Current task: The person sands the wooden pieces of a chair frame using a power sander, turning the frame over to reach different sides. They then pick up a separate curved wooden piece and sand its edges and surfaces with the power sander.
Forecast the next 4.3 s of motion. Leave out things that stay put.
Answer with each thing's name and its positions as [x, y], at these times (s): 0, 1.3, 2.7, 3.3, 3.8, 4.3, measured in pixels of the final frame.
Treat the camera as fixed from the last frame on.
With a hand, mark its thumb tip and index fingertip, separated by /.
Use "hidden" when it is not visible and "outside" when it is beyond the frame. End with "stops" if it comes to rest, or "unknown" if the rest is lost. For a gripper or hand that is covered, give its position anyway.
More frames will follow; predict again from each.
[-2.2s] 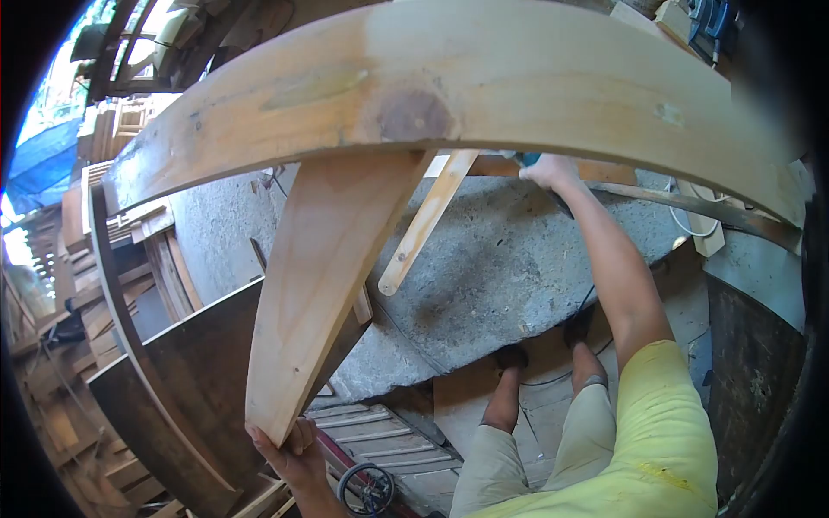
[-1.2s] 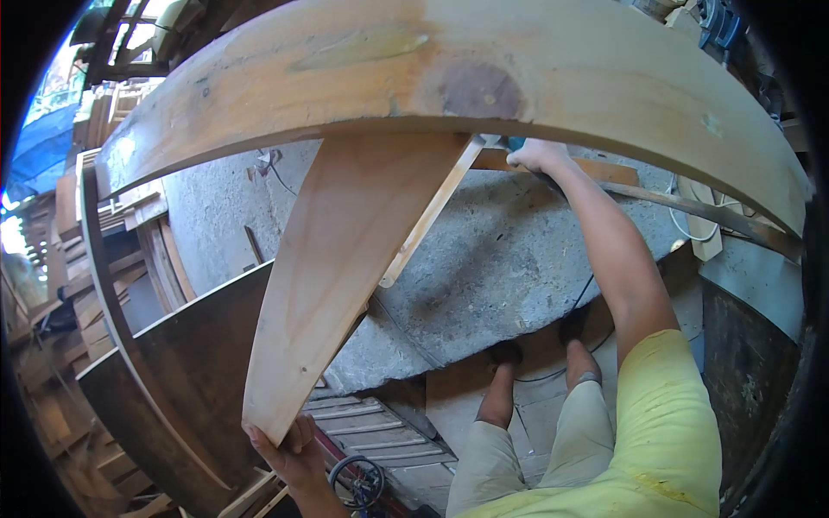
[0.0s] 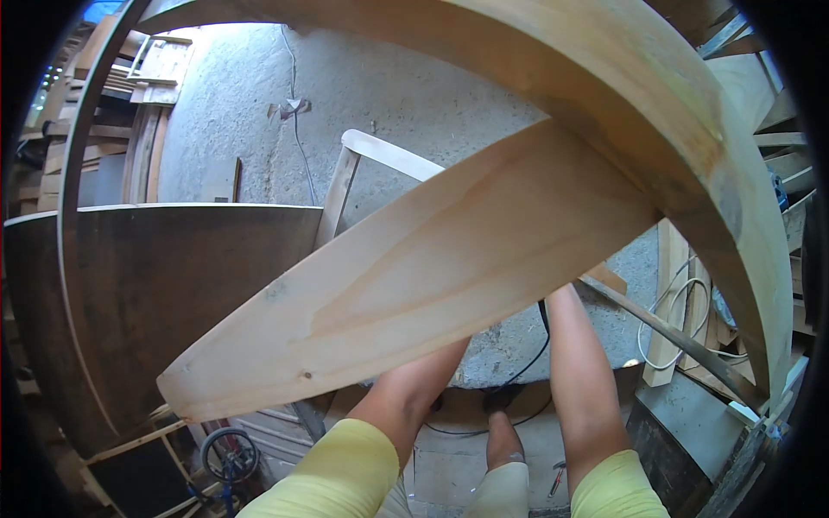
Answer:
teal and silver power sander: hidden [530, 311] hidden [415, 237] hidden hidden
left hand: [543, 212]/[525, 224] [528, 242]/[510, 241] [438, 280]/[433, 280] [435, 282]/[431, 284] [412, 315]/[414, 316] [453, 283]/[448, 286]
right hand: [525, 223]/[535, 222] [516, 248]/[522, 240] [430, 301]/[444, 287] [448, 303]/[461, 286] [406, 317]/[409, 295] [442, 298]/[454, 284]

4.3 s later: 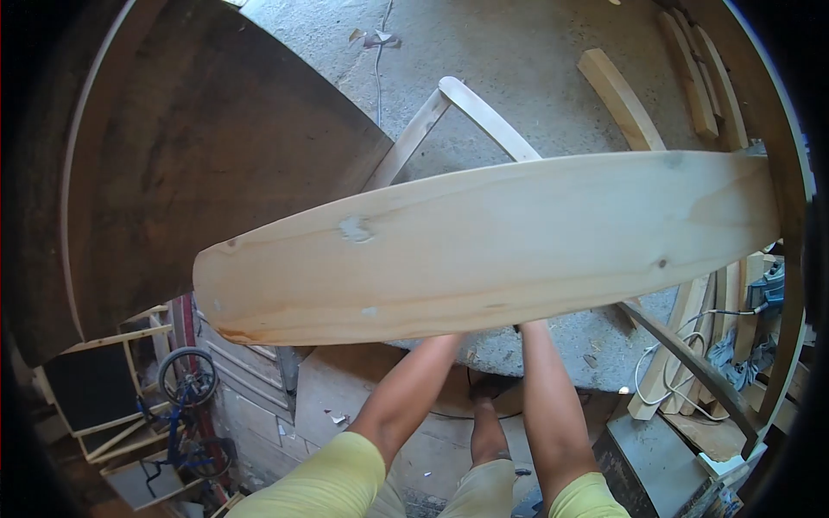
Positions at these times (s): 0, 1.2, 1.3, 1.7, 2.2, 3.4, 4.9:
teal and silver power sander: hidden hidden hidden [594, 248] [620, 449] [762, 319] [684, 214]
wooden chair frame: [466, 246] [466, 246] [466, 246] [466, 246] [466, 246] [622, 204] [623, 201]
left hand: [515, 256]/[499, 259] [606, 226]/[585, 228] [597, 231]/[575, 242] [522, 350]/[512, 327] outside unknown
right hand: [500, 267]/[511, 257] [580, 230]/[585, 229] [586, 233]/[590, 229] [585, 262]/[607, 241] [593, 480]/[618, 462] [754, 340]/[758, 324] [686, 229]/[687, 211]

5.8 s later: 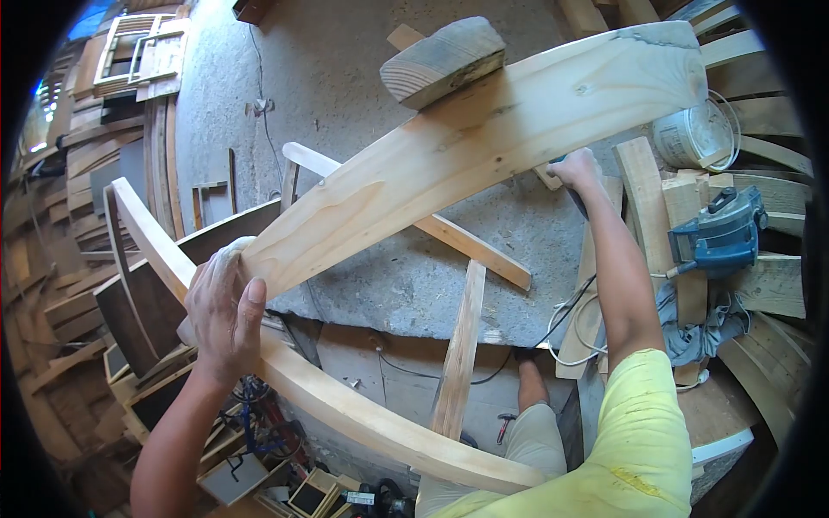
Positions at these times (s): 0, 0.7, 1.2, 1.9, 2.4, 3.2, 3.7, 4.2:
teal and silver power sander: [565, 175] [576, 172] [574, 190] [567, 163] [481, 194] [571, 154] [559, 152] [486, 185]
wooden chair frame: [317, 240] [315, 235] [311, 229] [305, 224] [292, 243] [298, 240] [300, 237] [291, 242]
right hand: [552, 171]/[567, 145] [559, 154]/[570, 148] [561, 204]/[576, 189] [555, 180]/[573, 156] [489, 215]/[497, 188] [560, 177]/[579, 152] [552, 168]/[572, 146] [494, 208]/[501, 178]

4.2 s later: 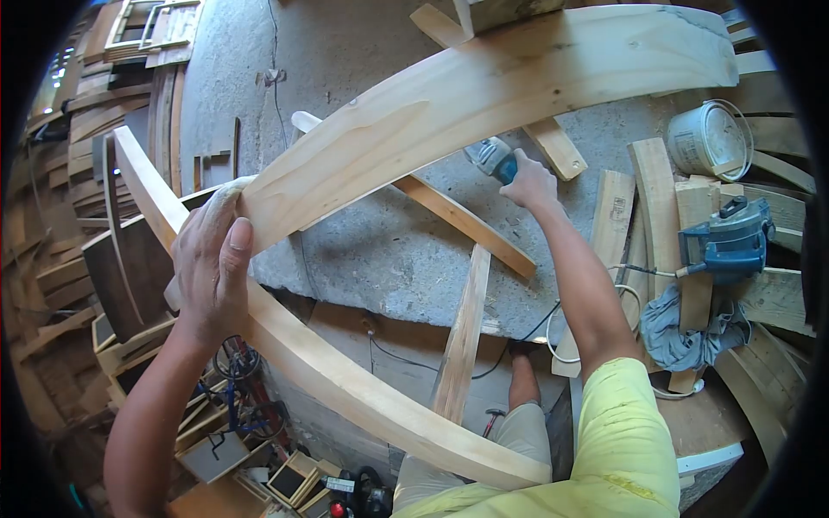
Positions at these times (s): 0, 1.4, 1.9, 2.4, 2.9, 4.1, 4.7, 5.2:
teal and silver power sander: [501, 166] [514, 200] [647, 352] [516, 506] [476, 486] [445, 460] [417, 330] [443, 244]
wooden chair frame: [298, 194] [290, 223] [272, 311] [253, 300] [195, 357] [232, 259] [226, 269] [226, 269]
left hand: [244, 221]/[244, 185] [238, 215]/[243, 185] [231, 233]/[240, 220] [227, 258]/[244, 213] [143, 319]/[105, 288] [225, 360]/[206, 342] [403, 333]/[399, 325] [451, 261]/[442, 243]
right hand: [508, 190]/[518, 161] [524, 227]/[533, 194] [620, 373]/[643, 346] [508, 504]/[521, 496] [467, 486]/[479, 475] [429, 461]/[442, 448] [395, 342]/[417, 324] [425, 256]/[448, 247]

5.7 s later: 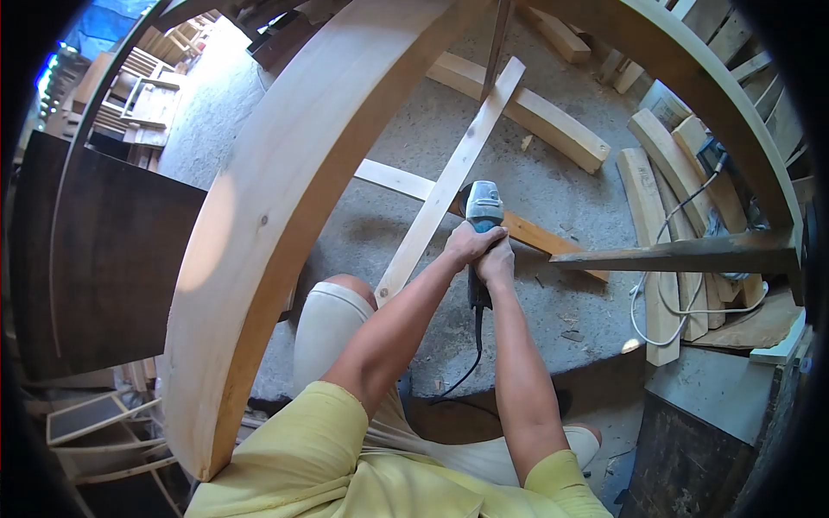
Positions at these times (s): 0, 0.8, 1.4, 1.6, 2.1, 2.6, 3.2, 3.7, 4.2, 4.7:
teal and silver power sander: [483, 225] [482, 230] [521, 258] [484, 248] [498, 246] [539, 253] [542, 256] [492, 257] [498, 258] [522, 310]
left hand: [503, 230]/[478, 233] [501, 236]/[477, 239] [538, 270]/[511, 269] [504, 256]/[488, 257] [514, 253]/[497, 255] [553, 268]/[527, 262] [559, 269]/[527, 261] [517, 267]/[493, 264] [516, 270]/[486, 265] [537, 323]/[511, 317]
right hand: [471, 241]/[494, 233] [471, 245]/[493, 238] [504, 273]/[526, 269] [482, 265]/[498, 255] [497, 260]/[513, 254] [523, 263]/[542, 266] [524, 268]/[545, 269] [489, 277]/[507, 270] [490, 275]/[509, 270] [513, 326]/[530, 320]

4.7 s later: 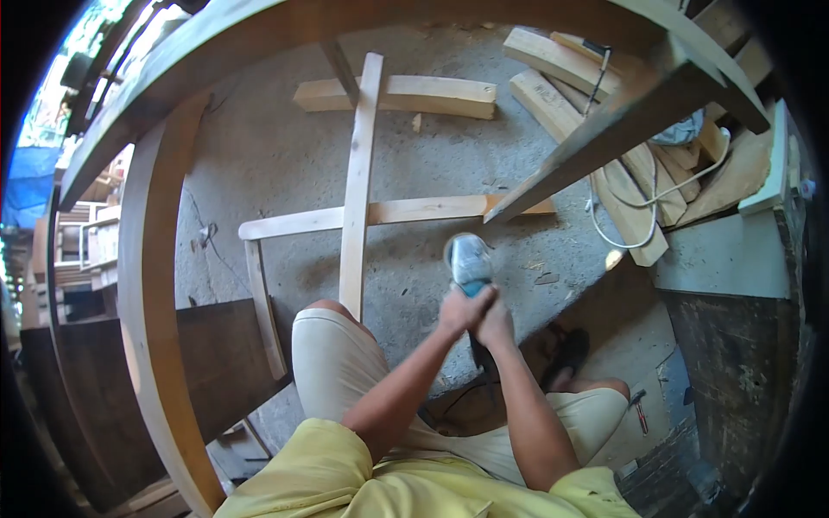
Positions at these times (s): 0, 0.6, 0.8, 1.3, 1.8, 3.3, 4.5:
teal and silver power sander: [473, 282] [564, 228] [562, 228] [560, 233] [584, 250] hidden hidden
left hand: [492, 288]/[470, 292] [587, 233]/[564, 237] [586, 236]/[561, 241] [583, 236]/[565, 240] [605, 250]/[574, 251] [532, 232]/[522, 237] [525, 212]/[517, 222]
right hand: [468, 302]/[486, 288] [562, 243]/[575, 237] [560, 247]/[573, 242] [561, 253]/[573, 247] [579, 250]/[577, 255] [585, 238]/[582, 245] [578, 254]/[577, 251]

